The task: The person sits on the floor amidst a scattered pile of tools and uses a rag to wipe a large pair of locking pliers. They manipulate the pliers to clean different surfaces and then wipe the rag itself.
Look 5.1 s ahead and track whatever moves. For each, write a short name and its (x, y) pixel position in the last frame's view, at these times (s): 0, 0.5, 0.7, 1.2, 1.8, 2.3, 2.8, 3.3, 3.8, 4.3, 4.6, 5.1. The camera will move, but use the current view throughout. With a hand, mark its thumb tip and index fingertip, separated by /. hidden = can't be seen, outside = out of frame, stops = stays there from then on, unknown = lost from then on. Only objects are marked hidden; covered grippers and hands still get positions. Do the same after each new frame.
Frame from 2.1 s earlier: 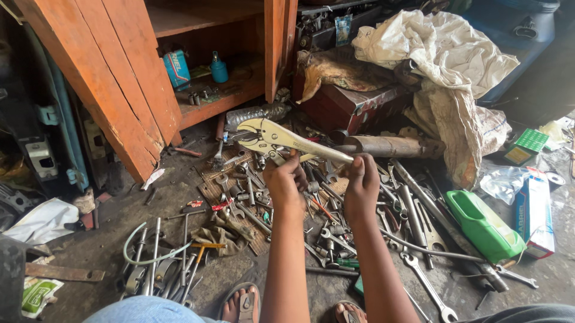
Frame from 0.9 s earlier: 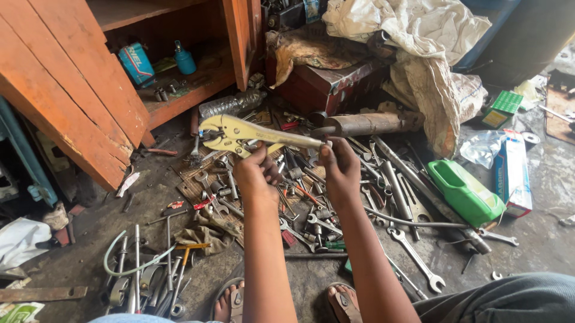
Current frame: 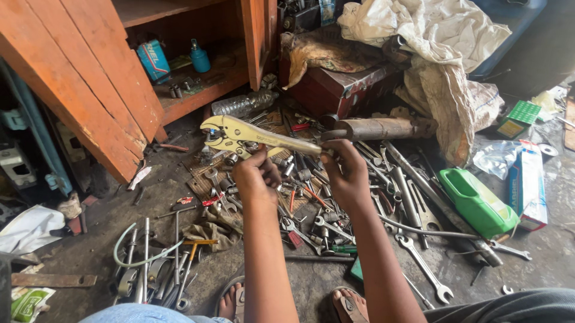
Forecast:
large metal locking pliers: (252, 137) (252, 135) (252, 135) (247, 139) (253, 140) (254, 137) (258, 136) (251, 132) (265, 136) (266, 140) (260, 152) (261, 142)
left hand: (261, 149)/(267, 156) (265, 144)/(261, 154) (263, 145)/(258, 153) (255, 148)/(254, 157) (264, 151)/(264, 159) (269, 150)/(267, 159) (269, 147)/(269, 151) (266, 143)/(266, 154) (279, 147)/(281, 156) (277, 155)/(274, 161) (263, 159)/(265, 165) (273, 155)/(270, 160)
right hand: (322, 157)/(323, 149) (334, 147)/(327, 166) (326, 149)/(323, 162) (331, 151)/(327, 157) (327, 154)/(326, 159) (341, 146)/(330, 168) (337, 151)/(333, 150) (349, 141)/(328, 164) (341, 150)/(338, 145) (333, 160)/(324, 179) (317, 162)/(318, 161) (329, 159)/(324, 165)

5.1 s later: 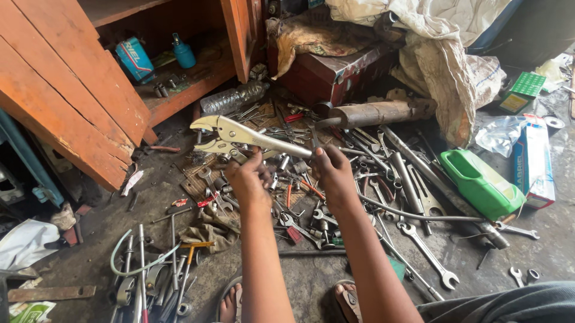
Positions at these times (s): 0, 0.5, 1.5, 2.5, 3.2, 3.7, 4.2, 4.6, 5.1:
right hand: (318, 150)/(313, 157) (325, 146)/(322, 157) (324, 156)/(326, 152) (323, 159)/(323, 150) (320, 157)/(325, 149) (326, 150)/(315, 163) (318, 161)/(317, 149) (321, 155)/(321, 154) (336, 158)/(320, 153)

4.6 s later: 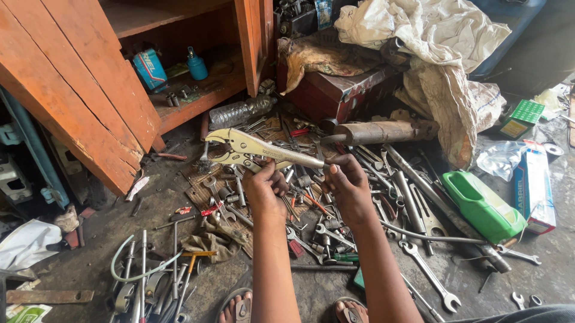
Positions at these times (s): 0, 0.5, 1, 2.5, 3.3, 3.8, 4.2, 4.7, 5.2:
large metal locking pliers: (258, 150) (265, 150) (282, 156) (288, 153) (214, 226) (161, 250) (145, 279) stops
dirty olive-brown rag: (216, 242) (216, 242) (216, 242) (216, 242) (216, 242) (216, 242) (225, 228) (291, 218) (333, 219)
left hand: (271, 158)/(269, 164) (275, 163)/(274, 165) (273, 159)/(279, 157) (289, 156)/(280, 142) (230, 237)/(216, 241) (160, 262)/(136, 264) (205, 236)/(196, 227) (281, 203)/(276, 199) (348, 162)/(332, 165)
right hand: (331, 168)/(332, 167) (348, 172)/(331, 166) (339, 181)/(301, 182) (303, 191)/(309, 177) (322, 215)/(322, 217) (382, 219)/(380, 222) (387, 218)/(382, 217) (367, 196)/(361, 197) (354, 178)/(354, 178)

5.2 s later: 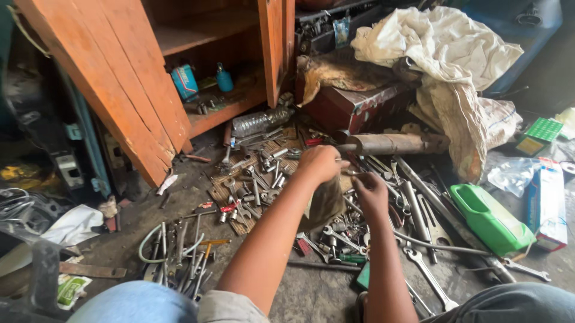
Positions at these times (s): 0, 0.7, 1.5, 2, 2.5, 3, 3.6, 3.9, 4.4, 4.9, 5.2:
dirty olive-brown rag: (323, 199) (337, 208) (378, 211) (387, 217) (389, 217) (391, 220) (340, 149) (349, 101) (353, 136) (362, 177) (365, 161)
steel ring wrench: hidden hidden hidden hidden hidden (324, 242) (331, 124) (318, 85) (339, 125) (328, 134) (309, 138)
long dark steel bar: (323, 266) (323, 266) (323, 266) (323, 266) (278, 242) stops
left hand: (349, 165)/(335, 167) (377, 203)/(378, 199) (299, 245)/(299, 238) (295, 261)/(296, 257) (319, 256)/(325, 252) (329, 246)/(330, 240) (332, 111)/(337, 120) (331, 83)/(314, 82) (332, 117)/(324, 136) (315, 118)/(303, 134) (290, 111)/(281, 134)
right hand: (355, 180)/(355, 181) (363, 180)/(358, 176) (378, 183)/(380, 181) (384, 194)/(386, 193) (387, 199)/(388, 200) (390, 202)/(390, 203) (338, 137)/(338, 134) (333, 104)/(330, 104) (355, 152)/(353, 144) (371, 156)/(360, 148) (376, 151)/(367, 150)

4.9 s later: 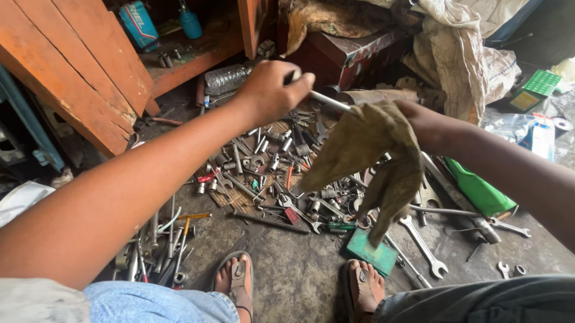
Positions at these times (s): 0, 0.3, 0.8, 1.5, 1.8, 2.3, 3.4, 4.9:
dirty olive-brown rag: (373, 157) (376, 133) (324, 148) (343, 146) (339, 165) (342, 167) (346, 174) (346, 156)
steel ring wrench: (325, 99) (300, 104) (313, 112) (320, 128) (325, 124) (326, 133) (328, 162) hidden
left hand: (308, 78)/(294, 100) (275, 69)/(264, 100) (309, 89)/(324, 117) (320, 110)/(313, 129) (331, 133)/(316, 135) (333, 135)/(315, 151) (326, 181)/(329, 168) (328, 128)/(346, 148)
right hand: (377, 126)/(363, 115) (381, 118)/(369, 117) (324, 126)/(315, 118) (339, 139)/(330, 136) (339, 144)/(326, 137) (339, 154)/(329, 156) (359, 147)/(348, 148) (337, 153)/(333, 133)

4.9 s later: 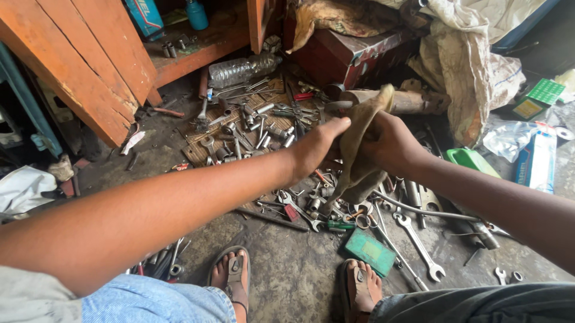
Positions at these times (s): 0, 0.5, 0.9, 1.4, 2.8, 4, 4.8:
dirty olive-brown rag: (361, 148) (352, 157) (354, 164) (356, 149) (351, 174) (365, 174) (354, 183)
left hand: (347, 118)/(363, 140) (335, 153)/(349, 148) (323, 135)/(339, 131) (343, 140)/(358, 128) (326, 142)/(334, 144) (336, 168)/(336, 157) (333, 165)/(332, 163)
right hand: (353, 144)/(349, 124) (364, 130)/(351, 115) (358, 123)/(345, 125) (368, 125)/(354, 128) (353, 133)/(345, 135) (360, 164)/(366, 159) (357, 169)/(362, 163)

